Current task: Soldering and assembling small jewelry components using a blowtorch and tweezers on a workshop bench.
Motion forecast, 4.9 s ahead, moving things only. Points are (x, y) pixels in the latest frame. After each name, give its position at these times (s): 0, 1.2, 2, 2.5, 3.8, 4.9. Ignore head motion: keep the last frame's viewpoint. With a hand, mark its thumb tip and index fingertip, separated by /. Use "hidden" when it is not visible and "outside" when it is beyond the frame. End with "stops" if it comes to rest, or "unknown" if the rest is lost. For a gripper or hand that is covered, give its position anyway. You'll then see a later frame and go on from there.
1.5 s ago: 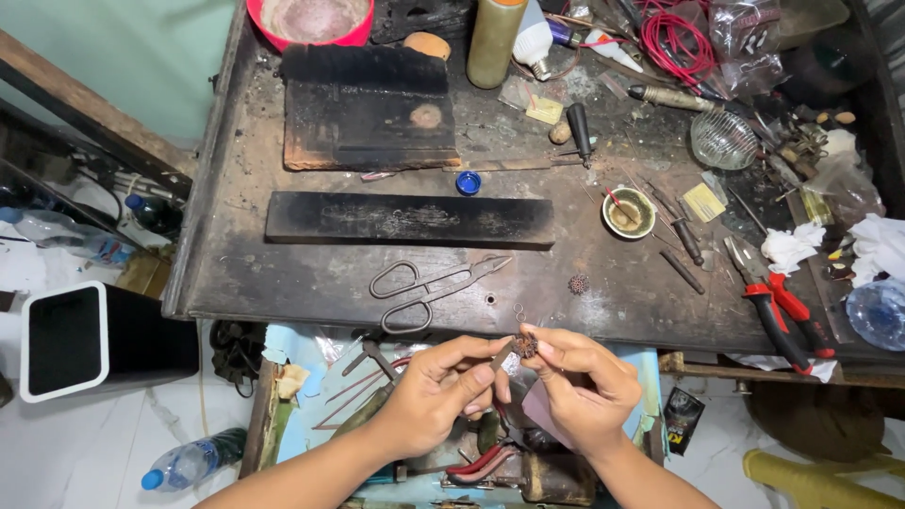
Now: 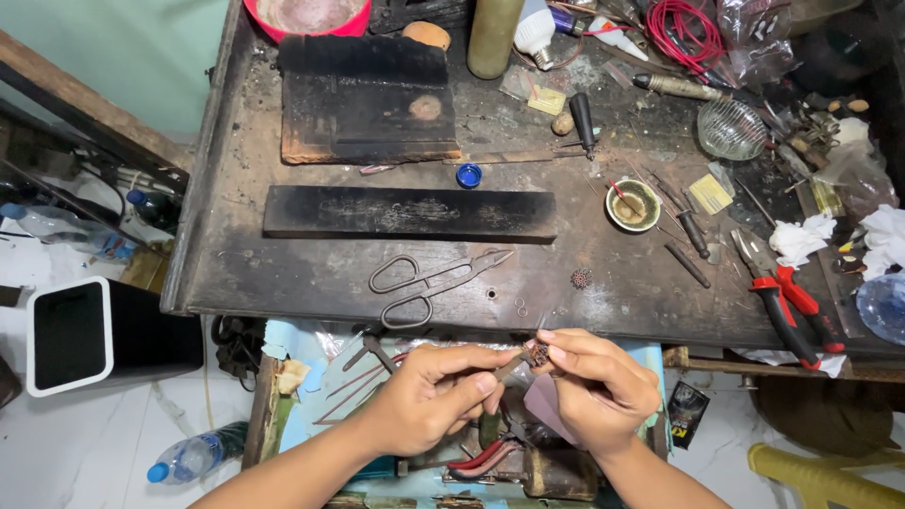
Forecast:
small flat metal file: (506, 368) (498, 369) (491, 366) (489, 343) (498, 349) (501, 355)
small beaded copper jewelry piece: (537, 353) (532, 355) (529, 352) (526, 332) (520, 333) (529, 343)
left hand: (494, 380)/(523, 355) (483, 376)/(513, 360) (479, 372)/(513, 358) (479, 357)/(506, 334) (492, 372)/(506, 331) (493, 374)/(512, 340)
right hand: (552, 349)/(554, 359) (533, 353)/(546, 360) (539, 348)/(545, 358) (529, 344)/(545, 345) (520, 343)/(536, 342) (537, 351)/(543, 353)

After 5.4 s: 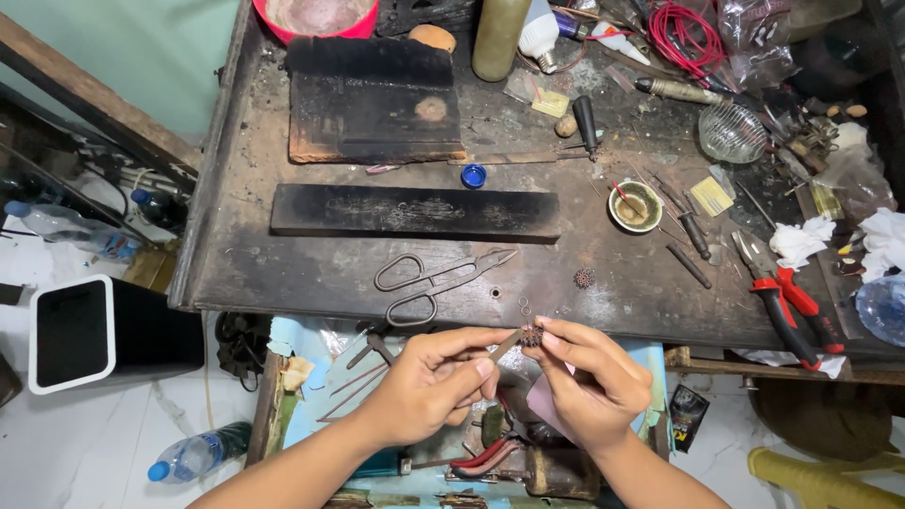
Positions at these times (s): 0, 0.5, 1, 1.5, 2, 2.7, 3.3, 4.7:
left hand: (491, 367)/(517, 337) (496, 375)/(521, 349) (490, 376)/(520, 356) (484, 375)/(520, 355) (480, 374)/(516, 357) (488, 368)/(516, 340) (492, 365)/(515, 329) (494, 364)/(510, 334)
right hand: (531, 344)/(545, 342) (557, 348)/(551, 351) (555, 352)/(550, 356) (549, 355)/(548, 357) (544, 355)/(544, 357) (527, 351)/(550, 343) (527, 348)/(548, 343) (529, 359)/(539, 351)

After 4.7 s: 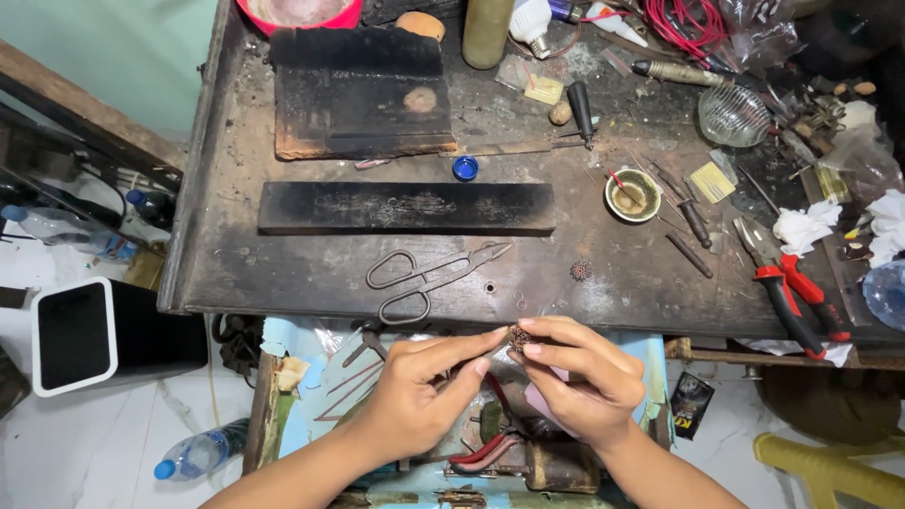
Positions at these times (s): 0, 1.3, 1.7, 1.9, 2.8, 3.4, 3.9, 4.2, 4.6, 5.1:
left hand: (485, 363)/(502, 333) (481, 361)/(497, 319) (485, 366)/(505, 320) (489, 368)/(506, 322) (496, 373)/(509, 325) (492, 374)/(518, 337) (485, 368)/(515, 333) (487, 372)/(516, 334) (487, 372)/(516, 337) (488, 376)/(518, 344)
right hand: (522, 358)/(531, 350) (522, 343)/(537, 323) (530, 342)/(538, 324) (522, 348)/(541, 338) (523, 346)/(536, 354) (541, 342)/(551, 370) (534, 346)/(547, 340) (533, 349)/(547, 342) (536, 345)/(547, 346) (538, 345)/(546, 351)

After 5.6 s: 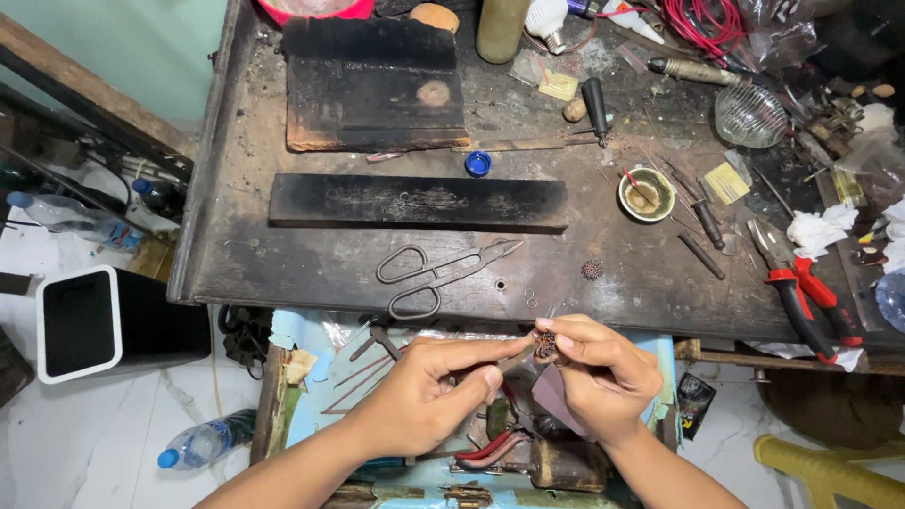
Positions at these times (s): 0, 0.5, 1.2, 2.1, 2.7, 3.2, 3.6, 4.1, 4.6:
left hand: (499, 373)/(530, 341) (495, 371)/(528, 337) (500, 373)/(527, 335) (498, 375)/(529, 341) (492, 371)/(526, 342) (490, 361)/(517, 325) stops
right hand: (552, 341)/(559, 349) (551, 344)/(564, 343) (548, 342)/(560, 348) (548, 340)/(559, 352) (545, 338)/(557, 353) (538, 339)/(559, 335) (534, 346)/(555, 329) (529, 348)/(545, 340) (528, 349)/(545, 341)

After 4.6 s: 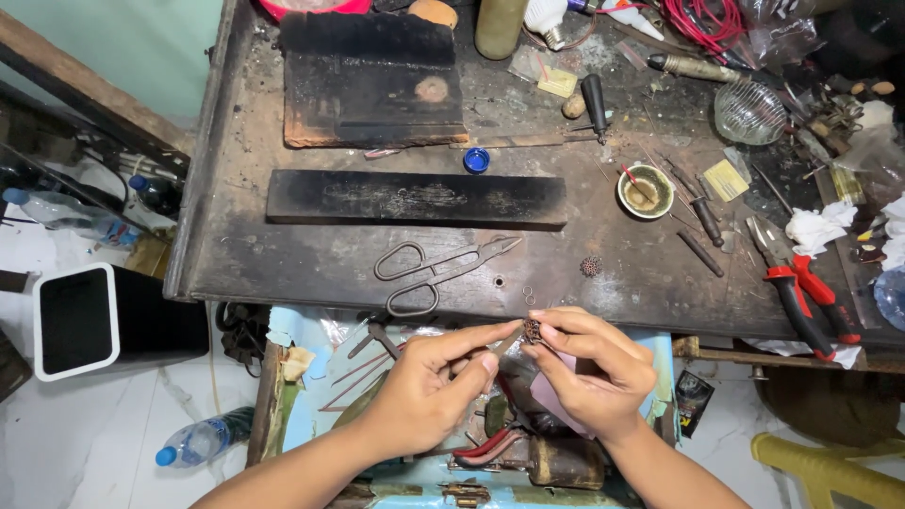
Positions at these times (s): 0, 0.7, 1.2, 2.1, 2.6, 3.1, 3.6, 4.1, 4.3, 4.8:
small flat metal file: (503, 346) (500, 342) (475, 345) (459, 344) (458, 350) (458, 349) (494, 335) (500, 342) stops
small beaded copper jewelry piece: (533, 331) (533, 328) (516, 338) (504, 344) (501, 342) (503, 341) (525, 324) (523, 327) (524, 328) (531, 329)
left hand: (495, 360)/(519, 327) (492, 357)/(518, 325) (499, 359)/(501, 330) (493, 355)/(477, 334) (493, 355)/(485, 338) (492, 360)/(481, 335) (490, 354)/(503, 312) (497, 362)/(509, 321) (495, 364)/(510, 321) (498, 365)/(516, 329)
right hand: (526, 347)/(543, 339) (529, 342)/(546, 331) (526, 352)/(543, 330) (522, 351)/(521, 330) (522, 348)/(518, 345) (516, 354)/(521, 342) (527, 341)/(547, 320) (524, 344)/(540, 342) (524, 343)/(540, 343) (537, 338)/(545, 353)

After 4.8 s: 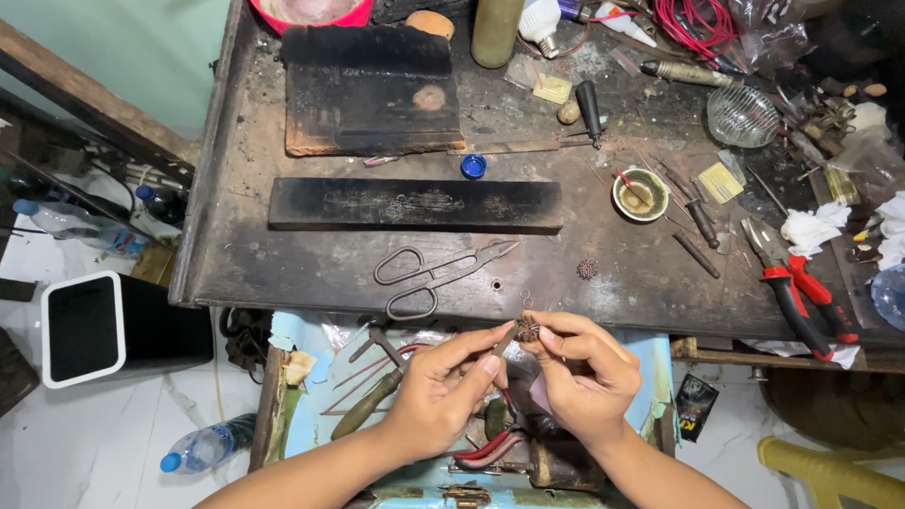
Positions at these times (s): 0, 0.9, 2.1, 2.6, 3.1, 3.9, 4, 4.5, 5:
right hand: (533, 338)/(542, 352) (537, 341)/(551, 341) (547, 335)/(555, 359) (549, 337)/(558, 363) (546, 336)/(553, 359) (533, 347)/(550, 344) (532, 347)/(550, 343) (537, 346)/(549, 336) (529, 348)/(546, 343)

